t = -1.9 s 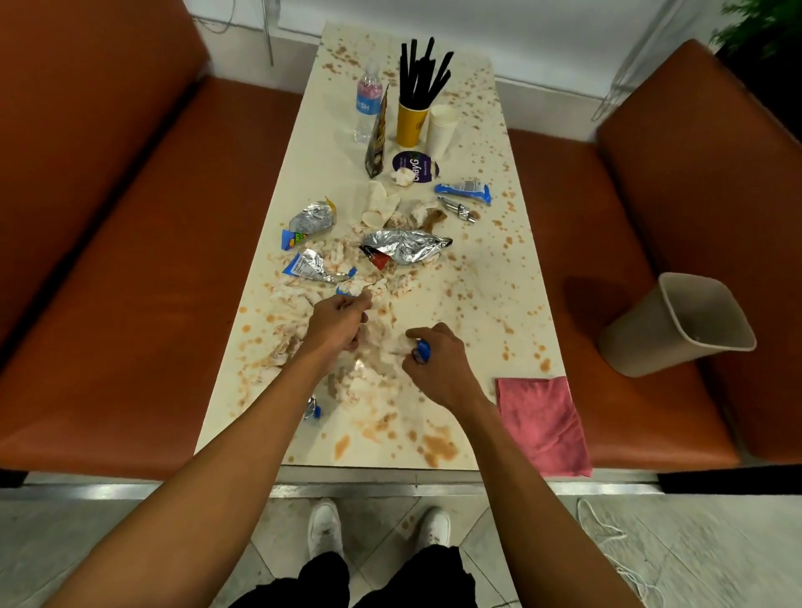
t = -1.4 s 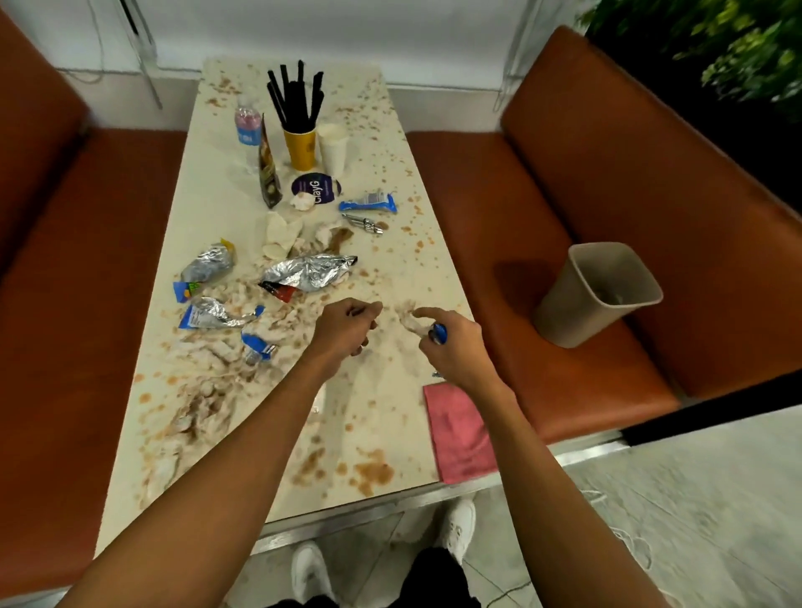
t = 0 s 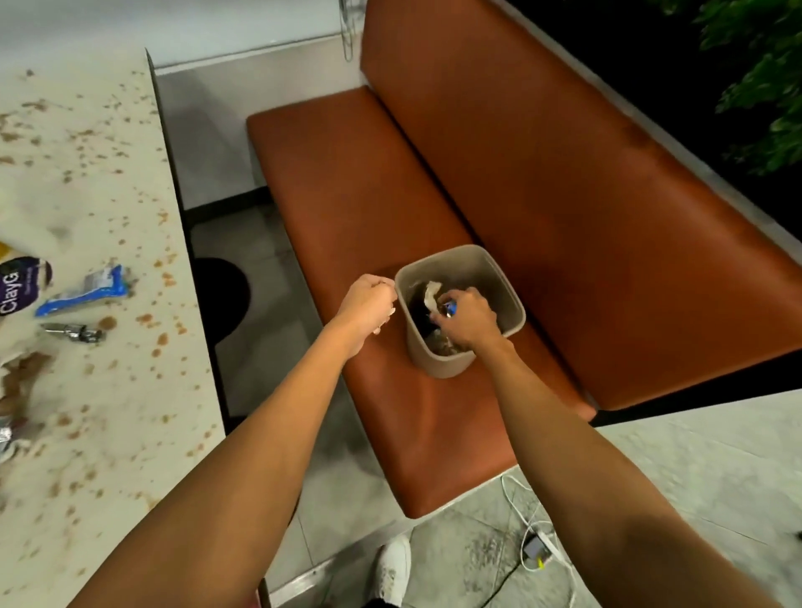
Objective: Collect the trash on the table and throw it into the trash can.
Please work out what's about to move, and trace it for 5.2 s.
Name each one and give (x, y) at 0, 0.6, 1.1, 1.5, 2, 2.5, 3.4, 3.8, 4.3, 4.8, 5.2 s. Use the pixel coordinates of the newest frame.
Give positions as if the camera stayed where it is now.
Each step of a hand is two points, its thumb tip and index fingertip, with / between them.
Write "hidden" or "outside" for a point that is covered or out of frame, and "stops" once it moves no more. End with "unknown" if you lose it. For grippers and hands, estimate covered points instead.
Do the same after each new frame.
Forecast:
blue wrapper bunched with tissue: (445, 307) (466, 304) hidden hidden hidden hidden hidden hidden hidden hidden hidden
left hand: (388, 295)/(398, 291) (458, 303)/(445, 289) (347, 298)/(356, 292) (153, 377)/(162, 366) outside outside outside outside outside outside outside
right hand: (430, 317)/(441, 304) (503, 298)/(493, 285) (413, 293)/(403, 285) (220, 358)/(208, 350) outside outside outside outside outside outside outside

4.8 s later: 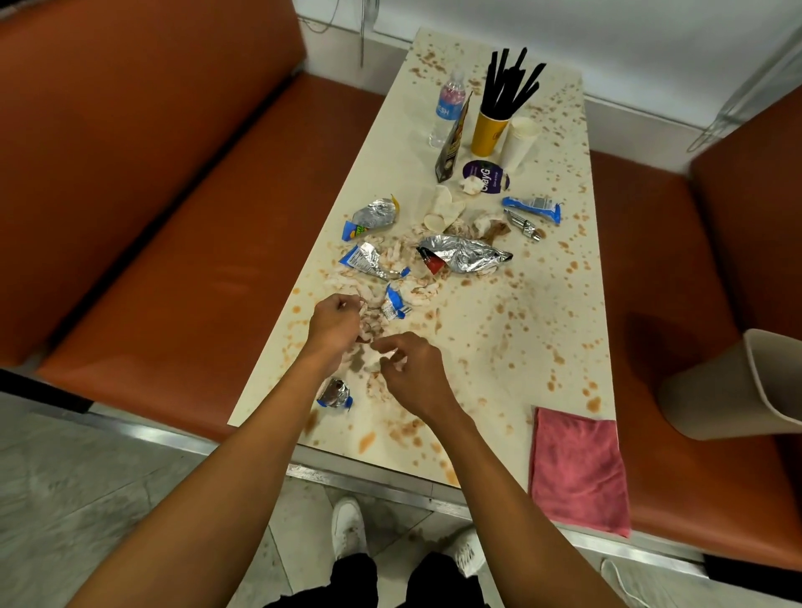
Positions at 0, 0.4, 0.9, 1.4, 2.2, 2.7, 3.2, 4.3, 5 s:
small crumpled foil wrapper with blue edge: (335, 395) (335, 395) (335, 395) (335, 395) (340, 376) (311, 360) (301, 378) (542, 348) (775, 391)
bunch of stained tissue scraps: (371, 361) (386, 375) (368, 311) (332, 318) (274, 329) (243, 337) (248, 341) hidden (785, 379)
left hand: (354, 296)/(364, 302) (358, 302)/(367, 309) (364, 292)/(377, 309) (325, 279)/(332, 313) (281, 286)/(287, 315) (252, 295)/(260, 318) (256, 299)/(264, 322) (496, 313)/(488, 324) (715, 348)/(704, 366)
right hand: (387, 362)/(373, 347) (385, 384)/(382, 372) (372, 319)/(378, 309) (362, 359)/(346, 351) (341, 384)/(332, 363) (293, 368)/(303, 354) (292, 389)/(298, 362) (520, 352)/(527, 343) (750, 387)/(755, 380)

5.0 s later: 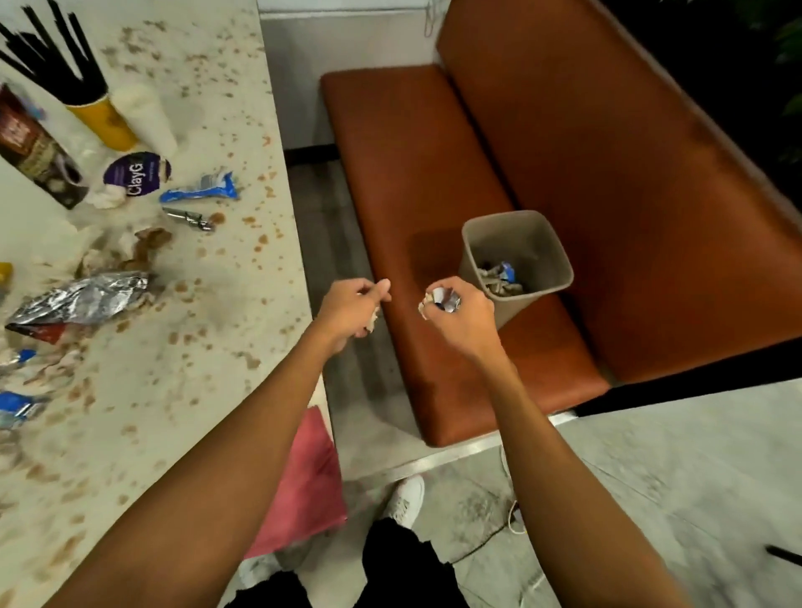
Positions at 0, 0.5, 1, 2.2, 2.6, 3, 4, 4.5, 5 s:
small crumpled foil wrapper with blue edge: (445, 300) (534, 243) (496, 273) hidden hidden hidden hidden hidden hidden
bunch of stained tissue scraps: (372, 318) (468, 268) (497, 231) hidden hidden hidden hidden hidden hidden
left hand: (386, 281)/(387, 302) (468, 252)/(481, 250) (508, 233)/(503, 221) (268, 290)/(283, 280) (93, 352)/(104, 341) outside outside outside outside
right hand: (424, 307)/(428, 297) (518, 250)/(524, 242) (534, 260)/(535, 250) (313, 288)/(302, 282) (146, 349)/(126, 343) outside outside outside outside

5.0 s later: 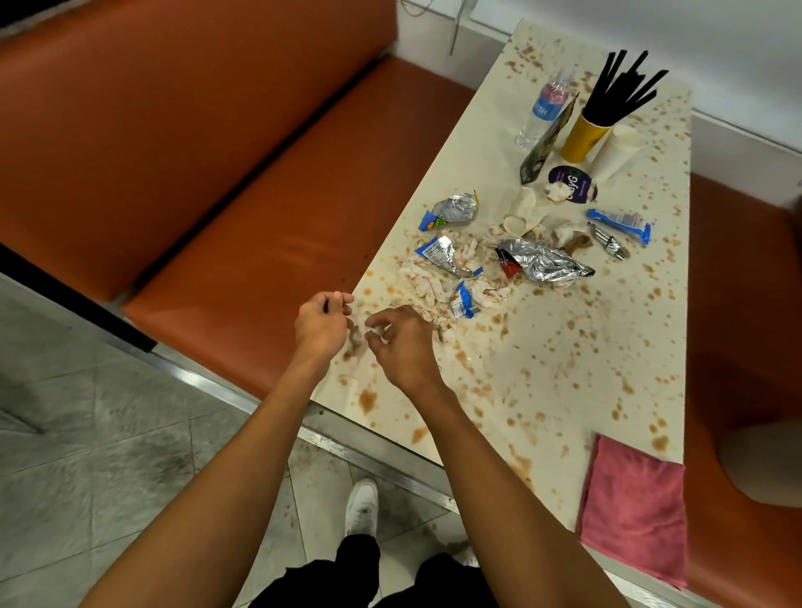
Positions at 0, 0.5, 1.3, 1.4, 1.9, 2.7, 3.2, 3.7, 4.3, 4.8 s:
crumpled white tissue wad: (350, 322) (374, 315) (410, 330) (406, 328) (389, 332) (374, 323) (365, 321) (368, 304) (366, 301) (424, 304)
clump of shredded tissue: (426, 291) (426, 291) (426, 291) (426, 291) (426, 291) (440, 313) (405, 316) (434, 306) (425, 306) (500, 339)
left hand: (334, 293)/(352, 301) (366, 292)/(383, 315) (402, 307)/(417, 322) (403, 303)/(416, 319) (394, 301)/(398, 325) (380, 295)/(383, 317) (370, 289)/(374, 312) (394, 311)/(386, 310) (387, 305)/(383, 305) (443, 307)/(444, 308)
right hand: (371, 333)/(369, 325) (400, 347)/(380, 330) (414, 339)/(422, 323) (411, 339)/(417, 321) (438, 353)/(421, 330) (447, 322)/(438, 308) (412, 328)/(401, 314) (437, 311)/(427, 302) (433, 319)/(423, 295) (501, 346)/(484, 332)

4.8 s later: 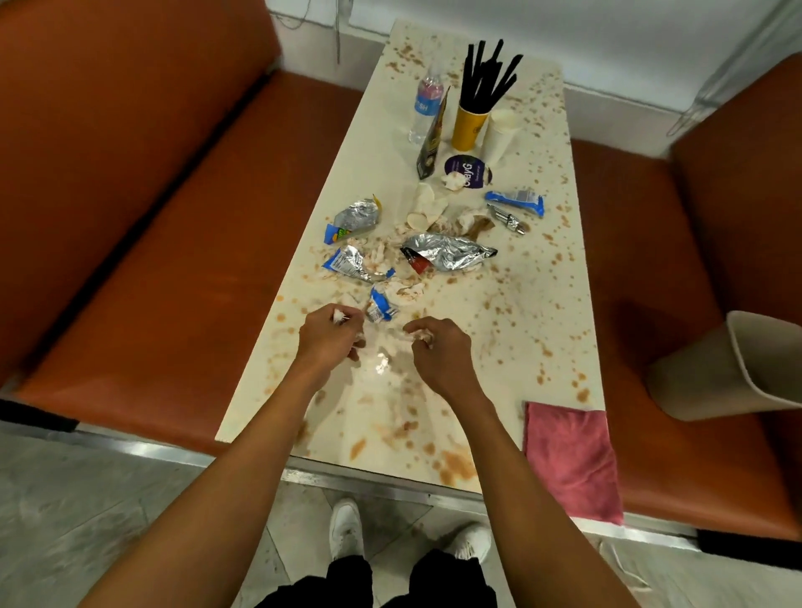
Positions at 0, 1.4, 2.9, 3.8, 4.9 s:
crumpled white tissue wad: (342, 318) (765, 350) hidden hidden hidden
clump of shredded tissue: (422, 336) outside hidden hidden hidden
left hand: (360, 318)/(361, 318) (769, 364)/(783, 364) (709, 320)/(732, 320) (424, 287)/(438, 282) (382, 265)/(391, 267)
right hand: (423, 343)/(404, 333) (801, 379)/(797, 374) (756, 343)/(749, 331) (466, 303)/(458, 287) (407, 296)/(409, 281)

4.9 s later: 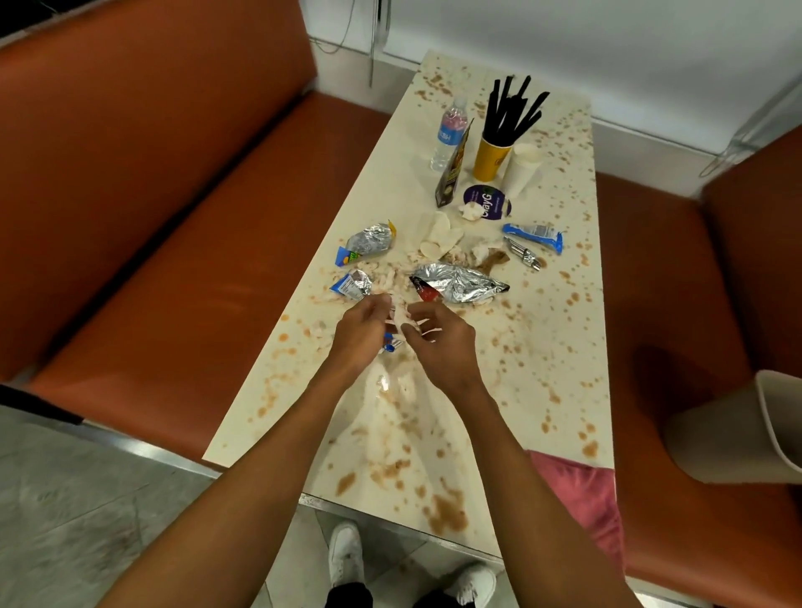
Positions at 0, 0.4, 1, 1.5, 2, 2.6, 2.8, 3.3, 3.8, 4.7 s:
small blue wrapper: (390, 341) (389, 339) (387, 335) (382, 342) (358, 335) (310, 350) (301, 346) (314, 336) (304, 315) (291, 321)
torn silver and blue wrapper: (355, 285) (355, 285) (355, 285) (355, 285) (355, 285) (355, 285) (355, 285) (355, 285) (355, 285) (359, 312)
white tissue pieces: (401, 313) (371, 330) (332, 328) (338, 328) (317, 331) (291, 334) (278, 333) (291, 320) (299, 315) (290, 314)
left hand: (385, 293)/(394, 296) (361, 302)/(375, 309) (347, 311)/(350, 322) (350, 319)/(352, 319) (345, 309)/(350, 321) (299, 330)/(300, 322) (286, 330)/(283, 322) (298, 317)/(298, 309) (312, 300)/(314, 302) (300, 302)/(299, 304)
right hand: (407, 327)/(411, 311) (390, 343)/(377, 324) (378, 347)/(387, 314) (399, 347)/(389, 330) (369, 341)/(365, 328) (371, 341)/(361, 321) (317, 336)/(337, 316) (332, 325)/(338, 308) (348, 336)/(322, 321) (355, 320)/(358, 309)

